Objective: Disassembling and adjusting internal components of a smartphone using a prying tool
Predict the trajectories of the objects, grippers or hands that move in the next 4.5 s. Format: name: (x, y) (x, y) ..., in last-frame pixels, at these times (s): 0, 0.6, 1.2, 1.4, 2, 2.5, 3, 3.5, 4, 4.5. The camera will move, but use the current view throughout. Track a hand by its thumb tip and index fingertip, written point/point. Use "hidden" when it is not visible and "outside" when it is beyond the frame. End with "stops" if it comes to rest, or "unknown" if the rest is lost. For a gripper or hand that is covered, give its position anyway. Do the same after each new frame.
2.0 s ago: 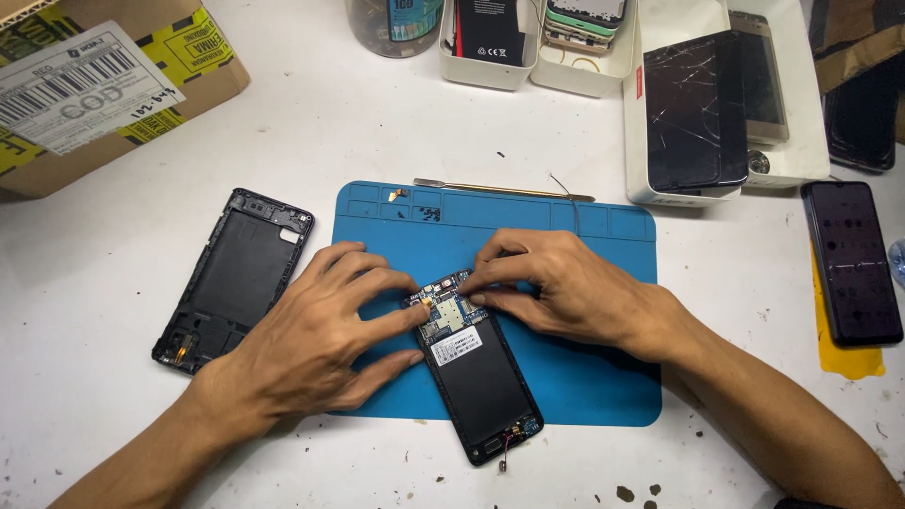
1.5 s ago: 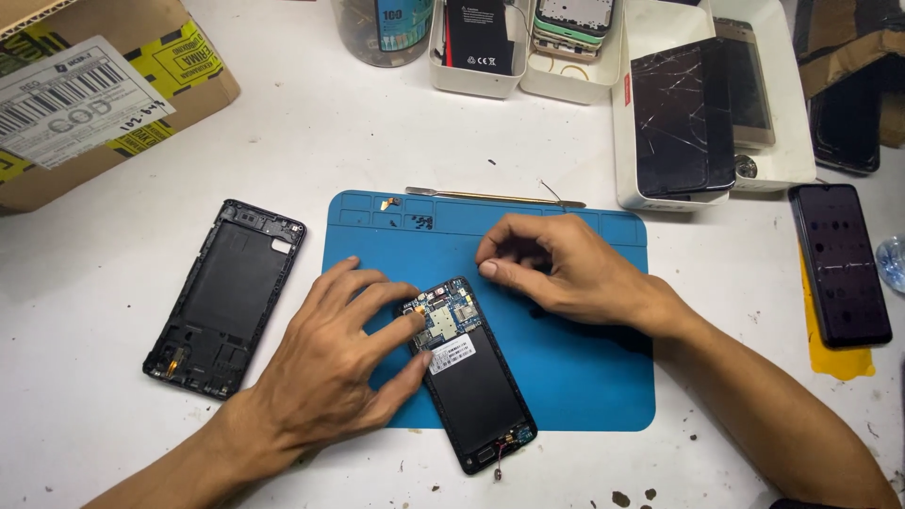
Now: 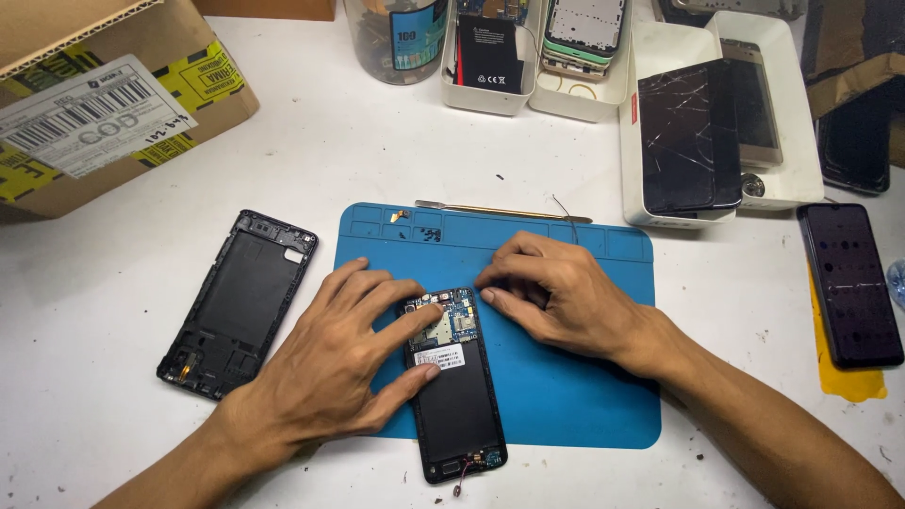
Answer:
left hand: (433, 371)/(440, 311) (424, 363)/(426, 310) (423, 357)/(427, 310) (422, 357)/(428, 310) (422, 357)/(428, 313) (421, 355)/(427, 313) (422, 357)/(428, 310) (423, 356)/(427, 311) (422, 357)/(426, 311) (380, 351)/(410, 299)
right hand: (485, 295)/(477, 285) (469, 342)/(446, 311) (486, 307)/(446, 292) (487, 305)/(445, 291) (500, 271)/(481, 255) (494, 292)/(493, 288) (473, 298)/(466, 293) (461, 301)/(454, 296) (463, 300)/(452, 292) (473, 294)/(466, 289)

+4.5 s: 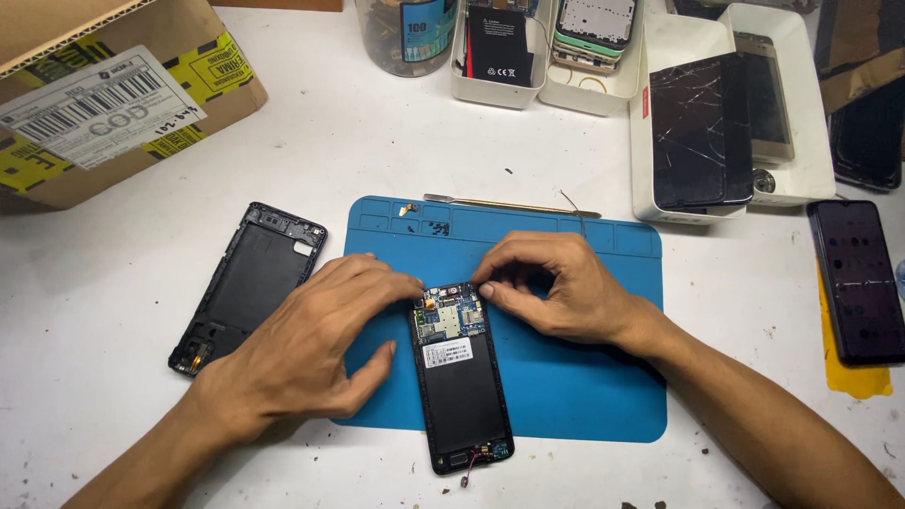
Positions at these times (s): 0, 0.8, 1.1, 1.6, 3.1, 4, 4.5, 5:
left hand: (389, 344)/(419, 293) (401, 332)/(427, 292) (421, 346)/(423, 292) (424, 348)/(430, 306) (428, 348)/(426, 290) stops
right hand: (482, 288)/(475, 283) (492, 288)/(469, 283) (476, 342)/(456, 279) (477, 343)/(457, 284) (477, 343)/(461, 286) (476, 343)/(463, 287) (477, 335)/(468, 289) (460, 260)/(446, 256)

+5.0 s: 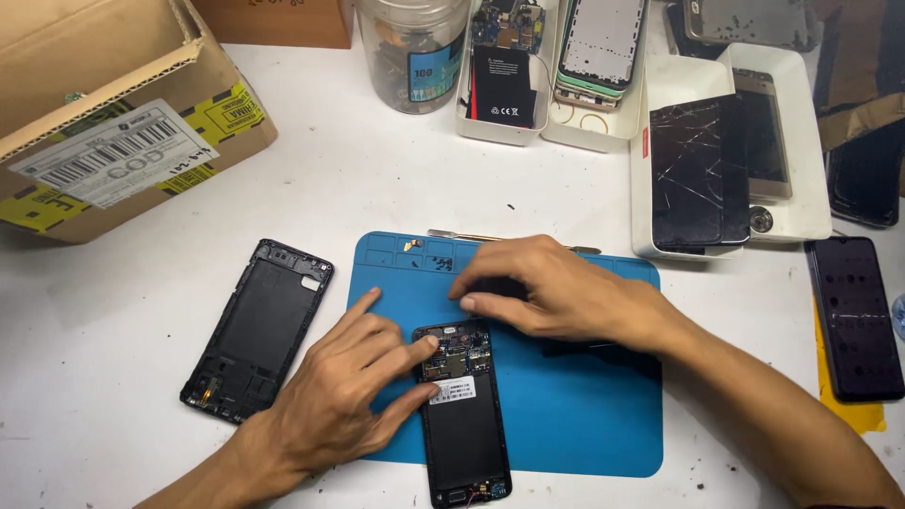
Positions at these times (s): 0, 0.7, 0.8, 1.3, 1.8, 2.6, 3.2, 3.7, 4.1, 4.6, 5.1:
black phone midframe with barcode sticker: (462, 414) (464, 404) (464, 403) (460, 389) (462, 390) (459, 377) (461, 393) (460, 406) (461, 408) (459, 410) (488, 429)
blue phone motherboard: (455, 358) (460, 354) (460, 354) (460, 353) (462, 354) (463, 350) (457, 356) (455, 388) (459, 394) (466, 374) (499, 387)
phone display panel with orange flex cable: hidden hidden hidden hidden hidden hidden hidden hidden hidden (452, 326) (433, 414)
left hand: (436, 388)/(434, 343) (441, 382)/(435, 341) (441, 382)/(438, 341) (443, 382)/(438, 341) (442, 385)/(440, 345) (442, 366)/(435, 355) (440, 380)/(425, 306) (435, 395)/(429, 331) (432, 400)/(429, 330) (447, 404)/(432, 336) (420, 360)/(428, 331)
right hand: (464, 305)/(451, 298) (445, 341)/(425, 336) (438, 338)/(426, 339) (488, 310)/(477, 313) (497, 315)/(506, 316) (448, 309)/(453, 306) (478, 372)/(466, 341) (480, 381)/(469, 365) (486, 381)/(474, 372) (483, 391)/(483, 347) (520, 408)/(521, 356)

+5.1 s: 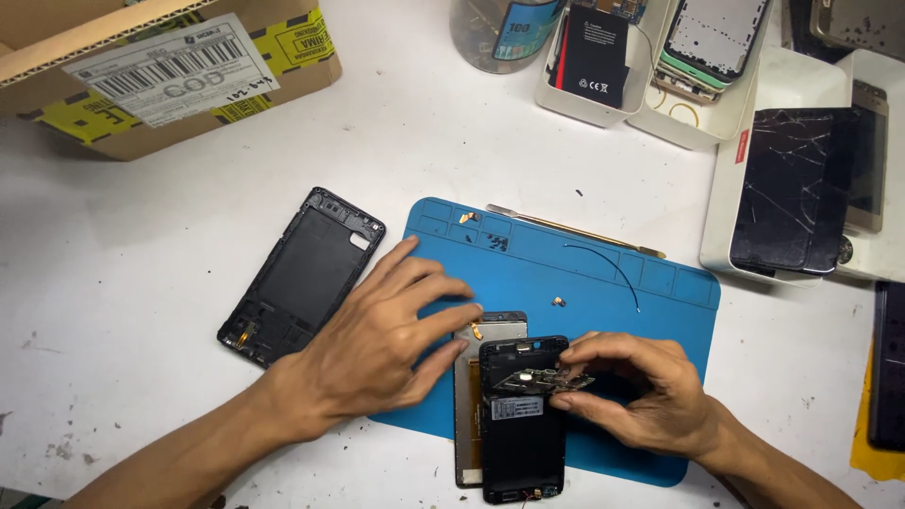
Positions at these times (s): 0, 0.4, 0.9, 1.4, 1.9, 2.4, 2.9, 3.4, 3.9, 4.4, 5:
black phone midframe with barcode sticker: (523, 420) (547, 407) (529, 399) (513, 393) (510, 399) (496, 407) (492, 402) (494, 402) (496, 405) stops
blue phone motherboard: (540, 380) (570, 349) (551, 344) (531, 335) (529, 346) (503, 350) (502, 336) (503, 323) (502, 327) (521, 327) (550, 293)
left hand: (467, 341)/(480, 313) (477, 343)/(485, 329) (476, 323)/(479, 321) (467, 328)/(468, 323) (464, 377)/(464, 353) (480, 455)/(467, 385) (485, 446)/(471, 391) (477, 417)/(474, 368) (467, 379)/(470, 366) (473, 387)/(473, 322) (478, 386)/(469, 320)
right hand: (559, 404)/(569, 353) (585, 377)/(593, 324) (568, 372)/(574, 323) (554, 364)/(560, 321) (551, 372)/(556, 324) (524, 379)/(527, 333) (523, 356)/(521, 298) (518, 348)/(516, 288) (520, 347)/(516, 292) (546, 326)/(532, 301) (580, 291)/(569, 264)

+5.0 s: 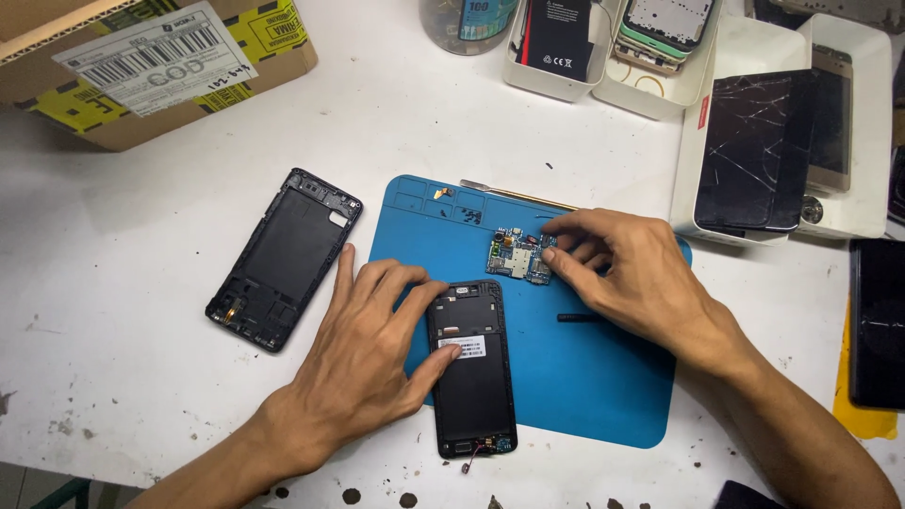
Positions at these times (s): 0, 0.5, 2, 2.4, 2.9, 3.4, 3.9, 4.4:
black phone midframe with barcode sticker: (471, 369) (469, 369) (469, 381) (470, 387) (497, 368) (492, 369) (474, 378) (471, 375)
phone display panel with orange flex cable: hidden hidden hidden hidden (446, 388) (442, 389) (432, 392) (427, 384)
left hand: (455, 349)/(443, 285) (452, 355)/(437, 287) (437, 355)/(436, 308) (436, 361)/(432, 289) (428, 313)/(434, 316) (424, 300)/(429, 306) (415, 302)/(427, 302) (414, 302)/(428, 288)
right hand: (550, 255)/(540, 231) (554, 261)/(549, 224) (483, 355)/(470, 286) (477, 368)/(475, 301) (508, 341)/(492, 280) (502, 332)/(483, 277) (485, 339)/(476, 272) (486, 342)/(484, 275)

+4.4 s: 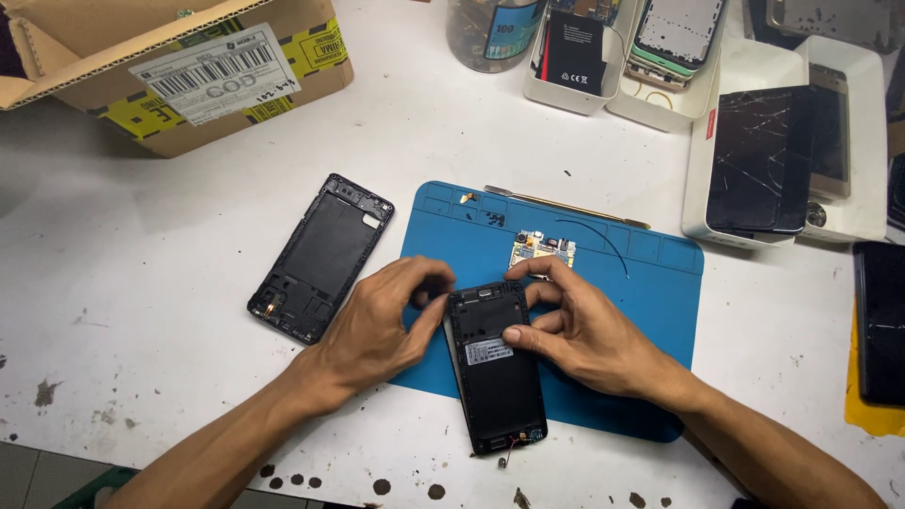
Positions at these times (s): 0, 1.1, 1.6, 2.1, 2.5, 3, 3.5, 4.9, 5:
black phone midframe with barcode sticker: (496, 368) (487, 364) (526, 344) (497, 352) (493, 350) (501, 345) (539, 330) (557, 356) (553, 354)
phone display panel with orange flex cable: (457, 373) hidden (481, 364) (465, 369) (458, 363) (471, 375) (497, 376) (496, 386) (493, 386)
left hand: (443, 296)/(458, 283) (431, 302)/(426, 263) (448, 300)/(425, 264) (446, 301)/(419, 267) (445, 298)/(417, 266) (449, 296)/(433, 266) (460, 292)/(447, 273) (504, 282)/(492, 276) (505, 282)/(491, 277)
right hand: (511, 335)/(507, 273) (500, 324)/(493, 274) (530, 369)/(513, 257) (470, 404)/(493, 268) (461, 423)/(496, 262) (463, 402)/(507, 256) (538, 350)/(518, 253) (553, 387)/(541, 280) (548, 386)/(538, 280)

